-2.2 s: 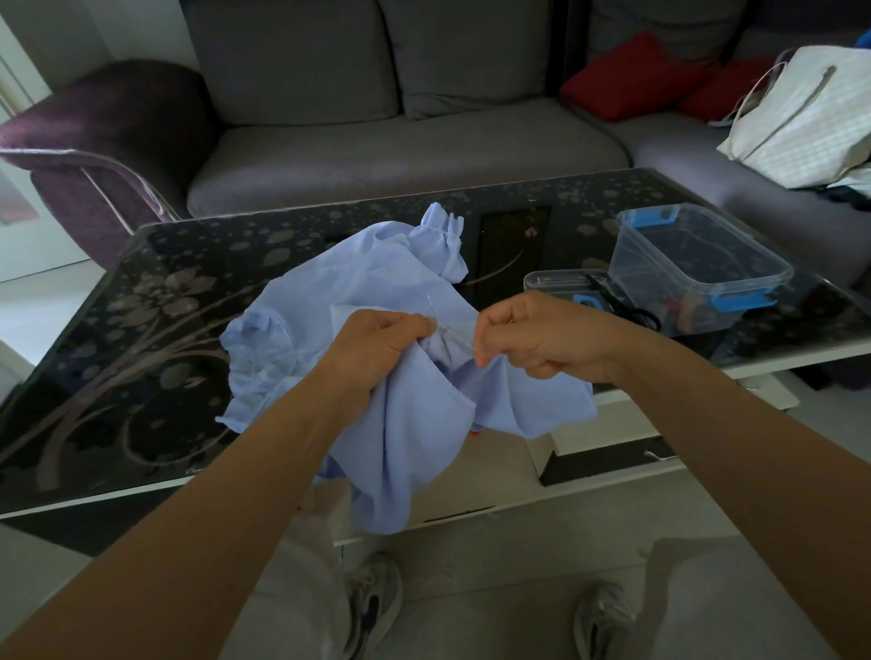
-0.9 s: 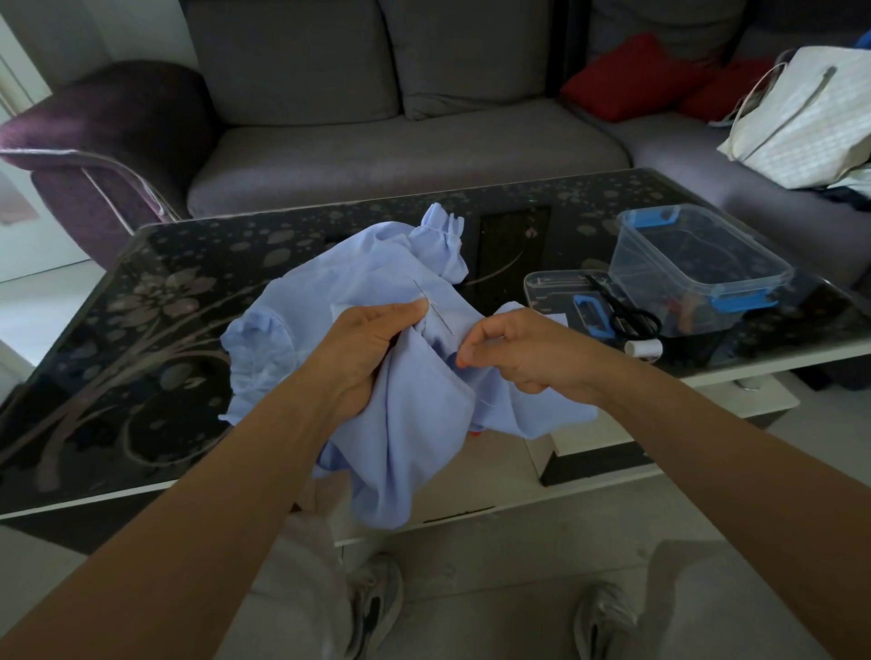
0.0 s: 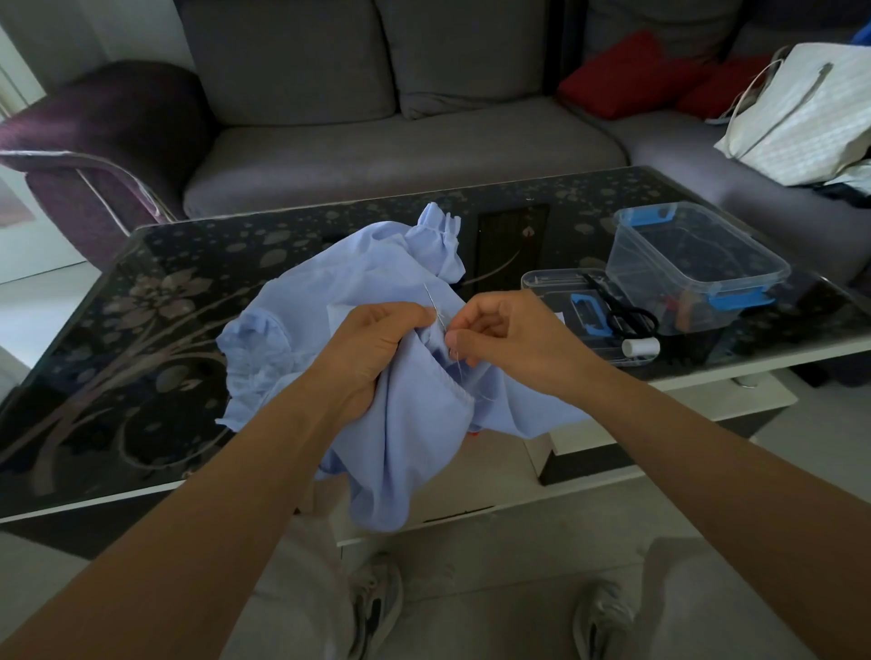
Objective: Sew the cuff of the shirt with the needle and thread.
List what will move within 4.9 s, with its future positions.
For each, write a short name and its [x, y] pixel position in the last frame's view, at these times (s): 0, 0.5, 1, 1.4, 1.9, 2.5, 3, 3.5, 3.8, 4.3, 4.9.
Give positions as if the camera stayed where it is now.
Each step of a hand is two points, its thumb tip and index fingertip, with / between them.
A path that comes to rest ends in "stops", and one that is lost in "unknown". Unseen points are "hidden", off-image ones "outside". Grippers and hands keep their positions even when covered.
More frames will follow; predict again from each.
sewing needle with thread: [435, 308] [436, 301] [432, 303] [445, 309] [447, 312] [527, 235] [474, 327] [531, 273] [477, 331] [482, 320] [503, 276]
left hand: [426, 308]/[423, 319] [427, 313]/[429, 317] [426, 317]/[426, 318] [453, 332]/[444, 345] [453, 351]/[442, 344] [433, 352]/[435, 355] [437, 348]/[436, 346] [445, 348]/[436, 346] [450, 347]/[435, 337] [450, 349]/[437, 332] [439, 346]/[439, 340]
right hand: [453, 340]/[449, 339] [449, 322]/[449, 322] [446, 327]/[447, 322] [449, 314]/[443, 311] [443, 300]/[438, 304] [531, 252]/[534, 265] [458, 349]/[458, 345] [515, 279]/[511, 266] [458, 331]/[452, 327] [469, 318]/[472, 321] [497, 282]/[496, 289]

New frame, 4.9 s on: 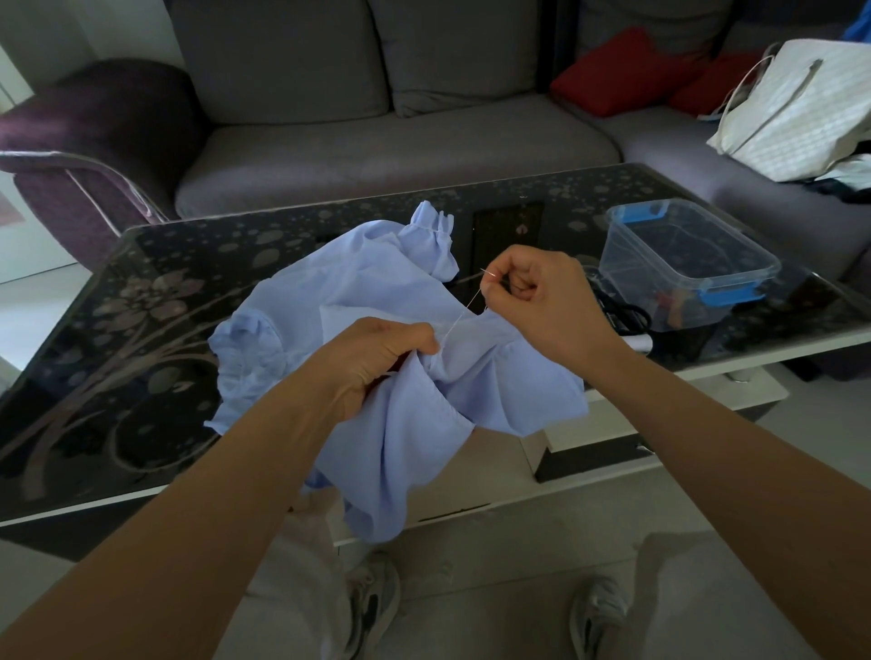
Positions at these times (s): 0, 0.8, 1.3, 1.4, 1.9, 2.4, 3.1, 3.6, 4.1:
light blue shirt: [369, 358] [369, 357] [369, 357] [370, 357] [369, 357] [368, 357] [372, 349] [370, 343] [375, 335]
sewing needle with thread: [495, 275] [498, 258] [496, 256] [495, 256] [481, 257] [484, 259] [507, 244] [524, 297] [525, 331]
left hand: [432, 346]/[431, 339] [433, 347]/[435, 352] [448, 347]/[443, 339] [453, 346]/[444, 338] [431, 346]/[433, 347] [438, 345]/[436, 340] [435, 317]/[455, 328] [440, 312]/[447, 322] [465, 305]/[467, 313]
right hand: [489, 280]/[488, 287] [467, 289]/[471, 297] [469, 285]/[466, 296] [469, 285]/[465, 295] [462, 287]/[459, 298] [467, 285]/[464, 297] [479, 266]/[488, 282] [535, 295]/[524, 302] [530, 325]/[523, 326]

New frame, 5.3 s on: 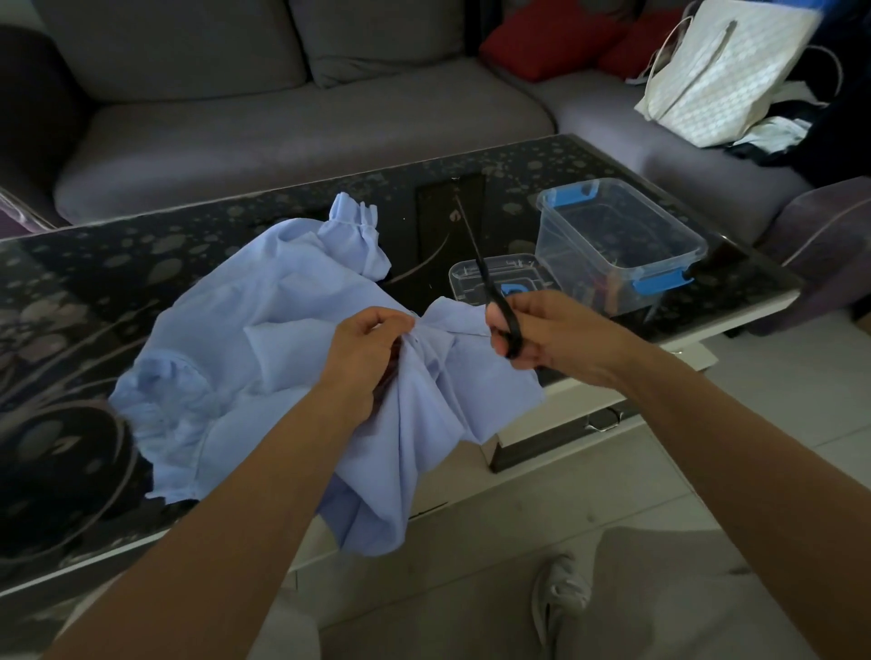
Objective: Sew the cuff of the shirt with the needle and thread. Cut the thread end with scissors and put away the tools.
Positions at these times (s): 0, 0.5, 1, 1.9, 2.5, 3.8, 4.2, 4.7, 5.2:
sewing needle with thread: [470, 333] [470, 333] [470, 333] [470, 333] [470, 333] [470, 333] [470, 333] [474, 344] [536, 222]
black scissors: [495, 293] [478, 391] [469, 421] [437, 406] [428, 396] [523, 277] [502, 301] [511, 295] [511, 295]
left hand: [402, 312]/[414, 323] [393, 321]/[399, 331] [398, 320]/[405, 331] [399, 320]/[406, 333] [398, 320]/[405, 334] [363, 301]/[364, 304] [368, 306]/[372, 310] [366, 304]/[362, 317] [359, 282]/[342, 276]
right hand: [482, 315]/[483, 335] [479, 388]/[472, 432] [481, 413]/[473, 466] [438, 407]/[425, 446] [429, 385]/[418, 424] [517, 283]/[517, 313] [512, 302]/[526, 304] [480, 329]/[484, 337] [543, 254]/[541, 262]

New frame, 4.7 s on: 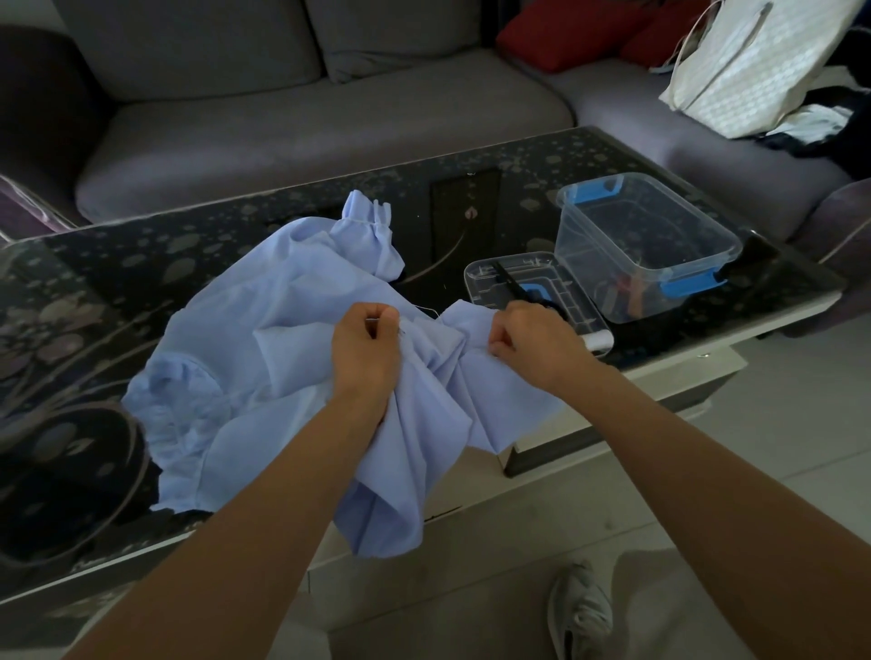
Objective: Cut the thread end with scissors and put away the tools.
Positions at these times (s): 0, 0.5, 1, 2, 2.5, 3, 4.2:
sewing needle with thread: [490, 348] [558, 222] [675, 304] [583, 335] [550, 341] hidden hidden
white thread spool: [597, 342] [597, 342] [597, 342] [542, 316] [521, 316] [528, 313] [539, 323]
left hand: [378, 307]/[374, 319] [371, 283]/[354, 277] [534, 317]/[541, 306] [539, 317]/[538, 326] [513, 319]/[516, 328] [534, 321]/[536, 328] [525, 316]/[536, 324]
right hand: [497, 332]/[501, 341] [565, 255]/[562, 264] [680, 300]/[676, 325] [585, 349]/[579, 349] [556, 346]/[548, 351] [542, 329]/[542, 337] [555, 363]/[544, 379]

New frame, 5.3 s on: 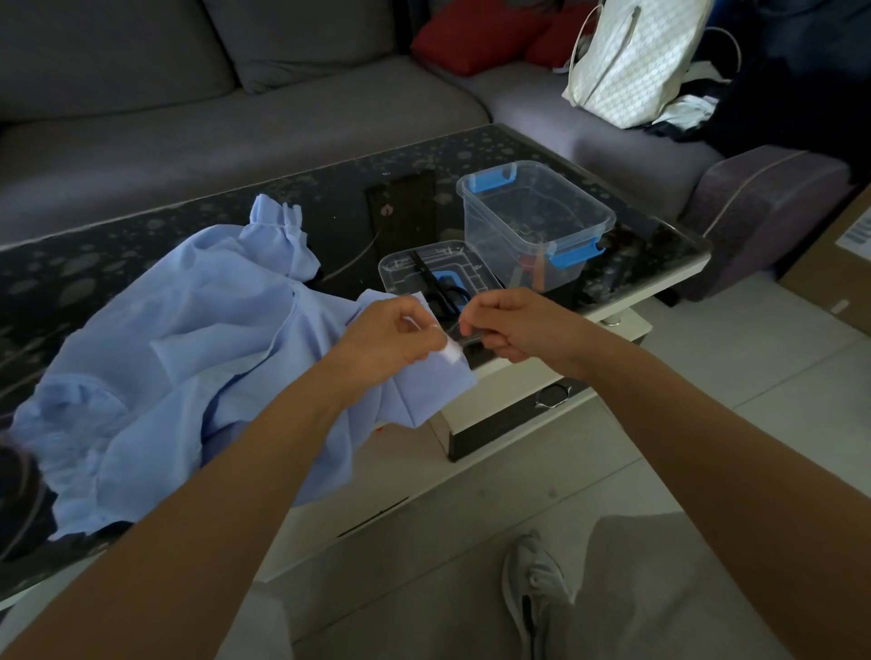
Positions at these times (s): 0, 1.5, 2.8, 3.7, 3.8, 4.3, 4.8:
black scissors: [437, 293] [439, 289] [530, 211] [522, 248] stops
white thread spool: [446, 348] [515, 266] stops
clear lid with blue handle: [442, 291] [442, 291] [442, 291] [442, 291] [442, 291] [440, 294] [415, 268]
left hand: [440, 333]/[438, 332] [459, 338]/[456, 325] [452, 297]/[448, 287] [496, 232]/[498, 197] [486, 241]/[483, 216] [434, 357]/[416, 355] [348, 335]/[347, 344]
right hand: [463, 313]/[461, 337] [531, 224]/[529, 199] [541, 217]/[528, 196] [527, 262]/[526, 221] [522, 270]/[519, 245] [465, 333]/[451, 318] [448, 308]/[453, 304]

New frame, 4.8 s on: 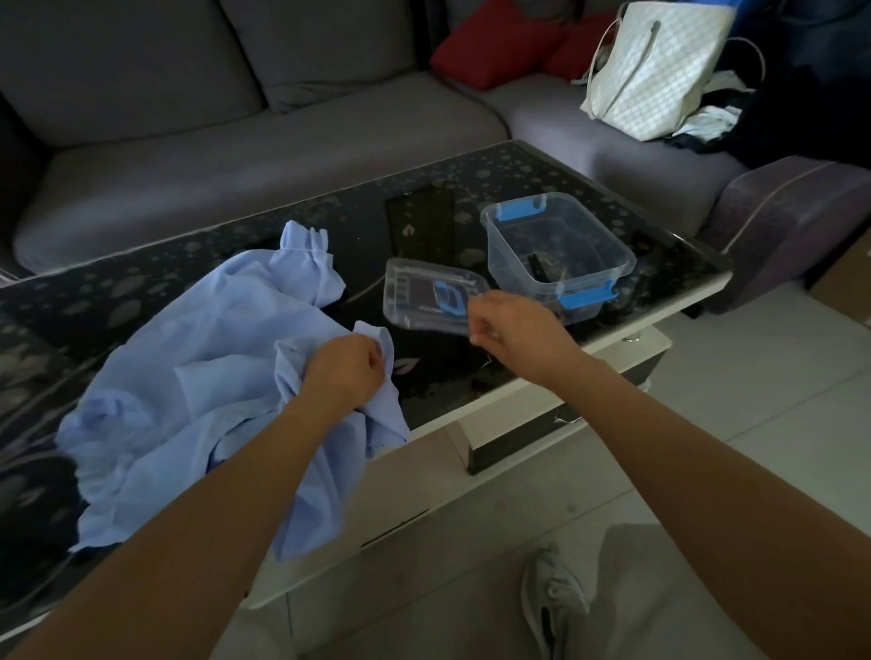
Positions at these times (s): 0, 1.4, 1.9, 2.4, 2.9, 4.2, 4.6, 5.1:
clear lid with blue handle: [438, 298] [437, 258] [436, 213] [559, 199] [560, 230] [516, 276] stops
clear plastic box with blue latches: [555, 256] [555, 256] [555, 256] [555, 256] [555, 256] [519, 307] stops
left hand: [374, 357]/[372, 365] [433, 268]/[433, 263] [453, 254]/[447, 241] [548, 289]/[542, 229] [527, 263]/[507, 240] [534, 284]/[515, 265] [547, 296]/[517, 261] [468, 283]/[431, 294]
right hand: [469, 334]/[474, 329] [546, 247]/[546, 267] [580, 223]/[568, 229] [580, 236]/[601, 218] [601, 251]/[621, 237] [582, 281]/[583, 290] [579, 275]/[579, 270] [505, 327]/[527, 263]

